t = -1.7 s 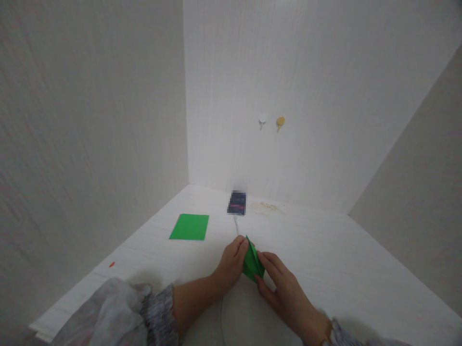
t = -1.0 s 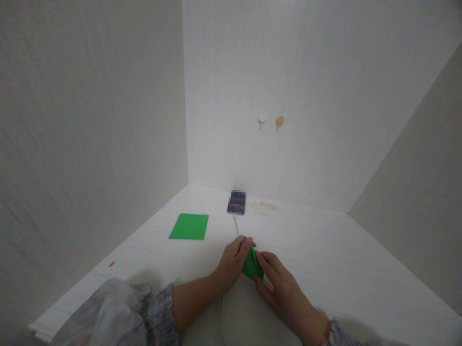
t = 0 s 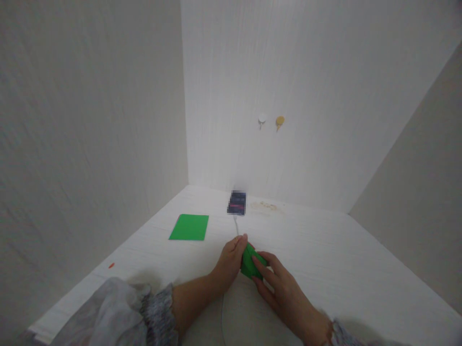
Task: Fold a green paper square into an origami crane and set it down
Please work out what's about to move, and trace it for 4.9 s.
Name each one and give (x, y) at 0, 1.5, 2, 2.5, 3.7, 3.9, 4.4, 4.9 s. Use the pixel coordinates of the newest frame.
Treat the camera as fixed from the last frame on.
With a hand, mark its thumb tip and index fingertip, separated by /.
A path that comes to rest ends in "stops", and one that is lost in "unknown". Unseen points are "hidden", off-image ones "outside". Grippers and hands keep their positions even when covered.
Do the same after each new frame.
partly folded green origami paper: (251, 261) (256, 276) (257, 278) (257, 280) (259, 275) (257, 266) (256, 268) (257, 263)
left hand: (247, 236)/(251, 249) (258, 250)/(255, 253) (259, 251)/(257, 254) (253, 242)/(252, 248) (263, 264)/(256, 265) (260, 255)/(253, 260) (262, 259)/(256, 260) (257, 251)/(253, 254)
right hand: (258, 279)/(250, 258) (258, 267)/(260, 263) (258, 270)/(262, 265) (256, 272)/(261, 267) (261, 266)/(266, 260) (262, 261)/(263, 264) (261, 261)/(262, 270) (256, 271)/(260, 279)

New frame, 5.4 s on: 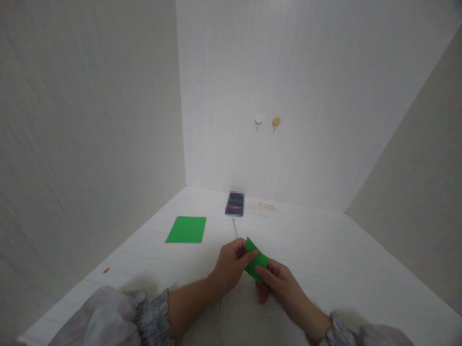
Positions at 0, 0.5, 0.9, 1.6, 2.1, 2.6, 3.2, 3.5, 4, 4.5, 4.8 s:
partly folded green origami paper: (256, 263) (254, 261) (253, 261) (259, 278) (264, 266) (265, 276) (267, 276) (267, 281) (266, 280) stops
left hand: (257, 251)/(253, 255) (254, 247)/(250, 255) (252, 243)/(249, 255) (257, 250)/(252, 267) (258, 256)/(254, 256) (265, 273)/(265, 272) (259, 273)/(255, 267) (258, 283)/(267, 286) (260, 286)/(265, 286) (247, 287)/(251, 294) (250, 286)/(254, 290)
right hand: (256, 267)/(258, 279) (255, 278)/(260, 286) (258, 278)/(262, 287) (258, 270)/(261, 279) (266, 264)/(269, 255) (267, 268)/(269, 255) (269, 267)/(272, 259) (263, 276)/(265, 277) (265, 285)/(263, 287) (267, 292)/(267, 296) (267, 290)/(269, 296)

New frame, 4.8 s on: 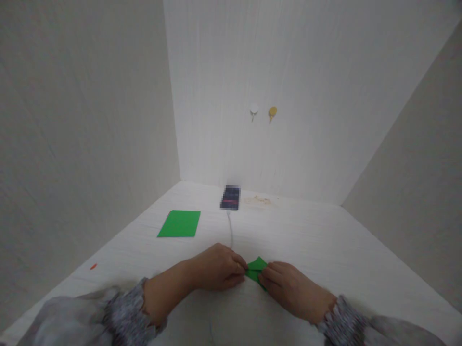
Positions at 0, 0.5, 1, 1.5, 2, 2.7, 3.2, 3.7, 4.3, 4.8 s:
left hand: (243, 280)/(248, 284) (253, 282)/(257, 284) (250, 277)/(254, 275) (249, 276)/(254, 279) (248, 273)/(250, 276) (248, 273)/(246, 270) (248, 274)/(247, 267) (247, 274)/(248, 264) (253, 279)/(251, 262) (252, 279)/(249, 261)
right hand: (261, 283)/(263, 289) (263, 278)/(259, 283) (259, 280)/(259, 282) (259, 272)/(260, 282) (261, 269)/(261, 276) (262, 271)/(261, 273) (262, 271)/(262, 274) (271, 275)/(264, 271) (261, 275)/(258, 271) (264, 275)/(257, 273)

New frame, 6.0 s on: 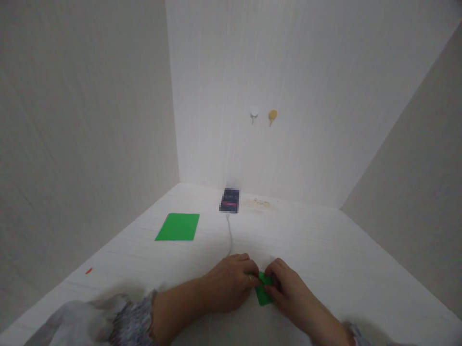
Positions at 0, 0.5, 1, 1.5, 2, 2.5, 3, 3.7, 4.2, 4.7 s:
right hand: (271, 287)/(266, 282) (267, 281)/(263, 283) (260, 288)/(255, 290) (267, 292)/(261, 292) (265, 293)/(259, 296) (266, 289)/(259, 295) (265, 285)/(264, 290) (265, 280)/(263, 285) stops

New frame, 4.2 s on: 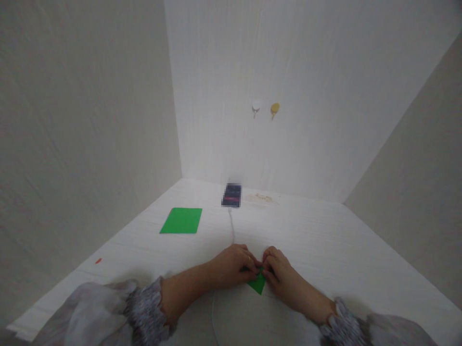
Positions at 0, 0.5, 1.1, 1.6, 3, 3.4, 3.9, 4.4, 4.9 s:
partly folded green origami paper: (258, 279) (258, 279) (261, 279) (263, 278) (262, 276) (262, 276) (264, 276) (260, 283) (257, 297)
left hand: (259, 280)/(259, 282) (258, 282)/(266, 280) (256, 286)/(265, 282) (255, 289)/(264, 280) (250, 289)/(263, 284) (250, 289)/(262, 284) (255, 288)/(259, 288) (258, 277)/(262, 264) (256, 288)/(264, 273)
right hand: (268, 270)/(265, 274) (265, 268)/(266, 273) (270, 273)/(262, 271) (275, 272)/(272, 270) (268, 268)/(268, 266) (270, 270)/(267, 268) (271, 273)/(268, 262) (274, 279)/(268, 267) (267, 266)/(266, 267)

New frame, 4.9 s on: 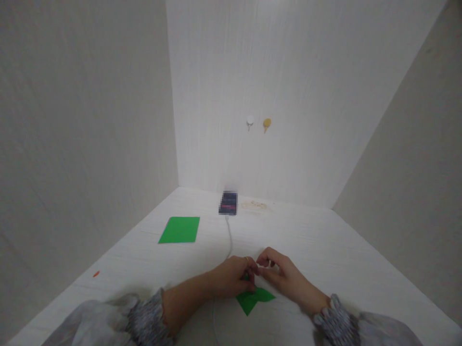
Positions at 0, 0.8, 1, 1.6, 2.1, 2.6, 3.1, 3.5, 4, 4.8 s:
partly folded green origami paper: (253, 299) (253, 262) (252, 263) (250, 270) (250, 275) (254, 268) (255, 269) (256, 262) (254, 259) (253, 253)
left hand: (252, 291)/(259, 277) (251, 256)/(249, 251) (250, 257)/(248, 250) (252, 256)/(247, 254) (248, 244)/(245, 257) (250, 248)/(247, 252) (247, 243)/(246, 251) (252, 256)/(249, 258) (252, 261)/(248, 242) (241, 241)/(252, 240)
right hand: (261, 269)/(260, 270) (254, 256)/(255, 259) (253, 256)/(252, 258) (250, 262)/(252, 264) (248, 269)/(251, 270) (251, 262)/(252, 264) (250, 264)/(254, 266) (253, 262)/(253, 265) (257, 269)/(251, 270) (269, 266)/(261, 263)

